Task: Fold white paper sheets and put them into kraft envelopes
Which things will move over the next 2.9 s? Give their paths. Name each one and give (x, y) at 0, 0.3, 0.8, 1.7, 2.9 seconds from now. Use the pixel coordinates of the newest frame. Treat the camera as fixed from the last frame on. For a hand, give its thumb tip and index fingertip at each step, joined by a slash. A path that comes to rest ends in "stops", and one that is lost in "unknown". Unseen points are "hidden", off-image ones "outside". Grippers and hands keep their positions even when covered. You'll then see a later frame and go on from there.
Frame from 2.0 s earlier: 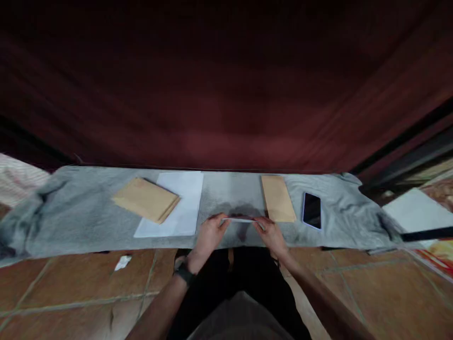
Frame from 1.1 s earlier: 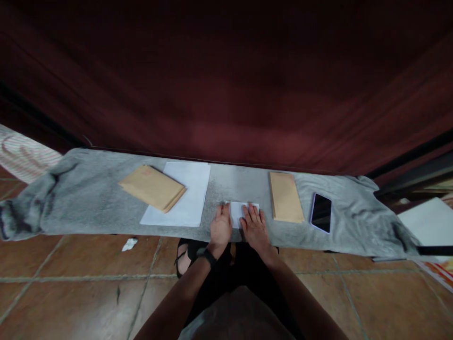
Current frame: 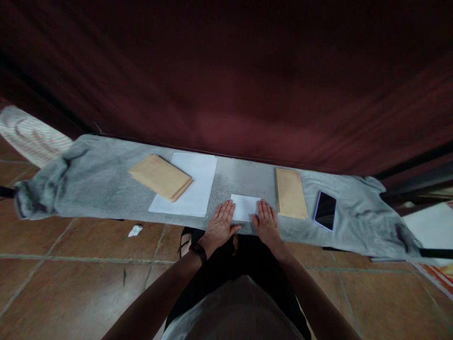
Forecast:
kraft envelope: (161, 176) (161, 176) (161, 175) (203, 193) (218, 219)
left hand: (240, 227)/(236, 207) (240, 225)/(236, 206) (190, 195)/(184, 184) (216, 220)/(220, 220) (228, 233)/(237, 206)
right hand: (254, 217)/(259, 203) (257, 218)/(261, 204) (253, 209)/(255, 197) (231, 206)/(227, 203) (242, 223)/(239, 220)

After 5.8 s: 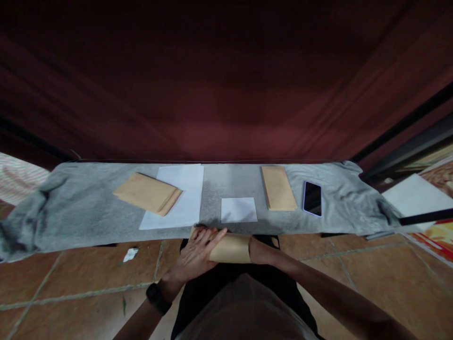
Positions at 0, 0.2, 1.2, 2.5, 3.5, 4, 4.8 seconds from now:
folded white paper sheet: (239, 210) (239, 210) (243, 206) (238, 221) hidden hidden hidden
kraft envelope: (221, 246) (214, 241) (193, 231) (209, 229) (215, 227) (223, 206) (236, 193)
left hand: (214, 255)/(227, 230) (208, 250)/(216, 224) (196, 242)/(185, 219) (210, 240)/(203, 214) (217, 237)/(212, 212) (213, 221)/(206, 216) (234, 214)/(231, 211)
right hand: (237, 238)/(243, 257) (243, 240)/(240, 247) (255, 206)/(256, 207) (239, 218)/(235, 221) (243, 220)/(244, 214) (247, 214)/(245, 214) (250, 215)/(250, 217)

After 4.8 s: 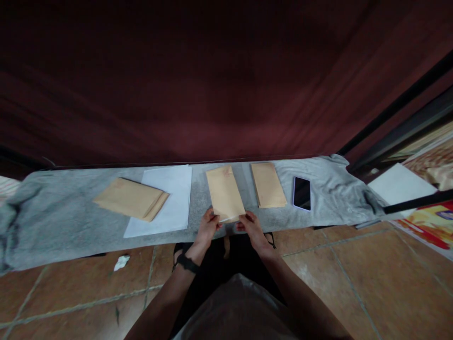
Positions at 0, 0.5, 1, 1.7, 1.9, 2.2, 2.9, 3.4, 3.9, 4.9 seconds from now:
left hand: (223, 215)/(220, 212) (214, 214)/(213, 205) (233, 185)/(235, 176) (233, 210)/(238, 199) (231, 226)/(234, 212) (222, 229)/(228, 220) (222, 227)/(227, 224) (222, 227)/(227, 223) stops
right hand: (239, 215)/(240, 217) (235, 223)/(229, 213) (234, 223)/(229, 213) (237, 222)/(230, 214) (239, 222)/(231, 215) (237, 224)/(232, 218) (222, 222)/(215, 215) (228, 192)/(226, 181) (229, 200)/(228, 188) (232, 228)/(225, 220)

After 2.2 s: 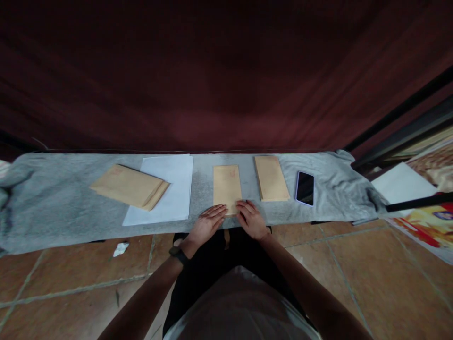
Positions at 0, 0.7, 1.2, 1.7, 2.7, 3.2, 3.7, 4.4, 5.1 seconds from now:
left hand: (224, 220)/(230, 212) (223, 219)/(228, 215) (223, 219)/(229, 214) (223, 219)/(229, 214) (223, 215)/(228, 211) (221, 226)/(226, 214) (234, 229)/(236, 213) (222, 230)/(226, 214) (219, 209)/(214, 199)
right hand: (238, 216)/(233, 210) (224, 213)/(217, 206) (230, 183)/(228, 172) (231, 192)/(230, 180) (233, 220)/(227, 212) (236, 227)/(232, 214) (239, 228)/(235, 214) (228, 230)/(226, 214) (232, 224)/(231, 212)

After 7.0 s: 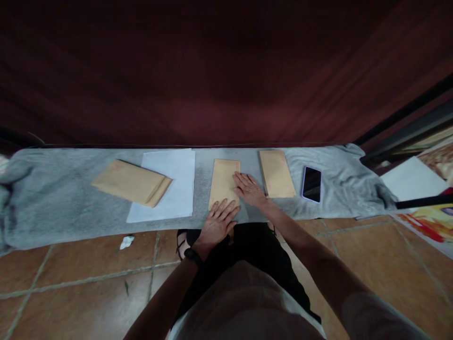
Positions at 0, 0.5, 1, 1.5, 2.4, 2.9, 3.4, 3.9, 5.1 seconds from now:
left hand: (235, 222)/(241, 209) (236, 224)/(241, 210) (236, 226)/(241, 210) (229, 220)/(235, 213) (240, 180)/(242, 169) (223, 223)/(225, 207) (215, 205)/(212, 196) (217, 205)/(216, 195) unknown
right hand: (236, 190)/(233, 178) (231, 170)/(230, 159) (224, 178)/(222, 167) (231, 220)/(225, 204) (238, 221)/(230, 214) (239, 219)/(231, 214) (239, 215)/(235, 208) (239, 216)/(231, 207) (236, 216)/(230, 204)

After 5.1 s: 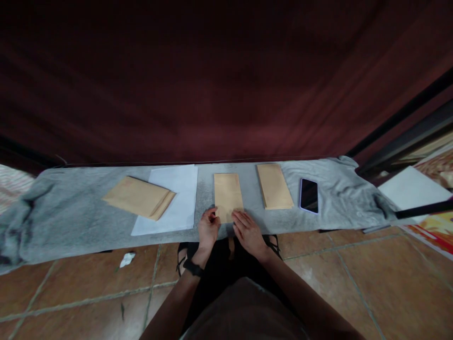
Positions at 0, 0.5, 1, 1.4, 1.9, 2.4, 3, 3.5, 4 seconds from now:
right hand: (235, 228)/(229, 216) (238, 234)/(233, 220) (234, 203)/(232, 192) (233, 190)/(234, 179) (239, 230)/(237, 215) (240, 231)/(236, 217) (233, 238)/(231, 221) (247, 230)/(243, 218) (244, 216)/(239, 214)

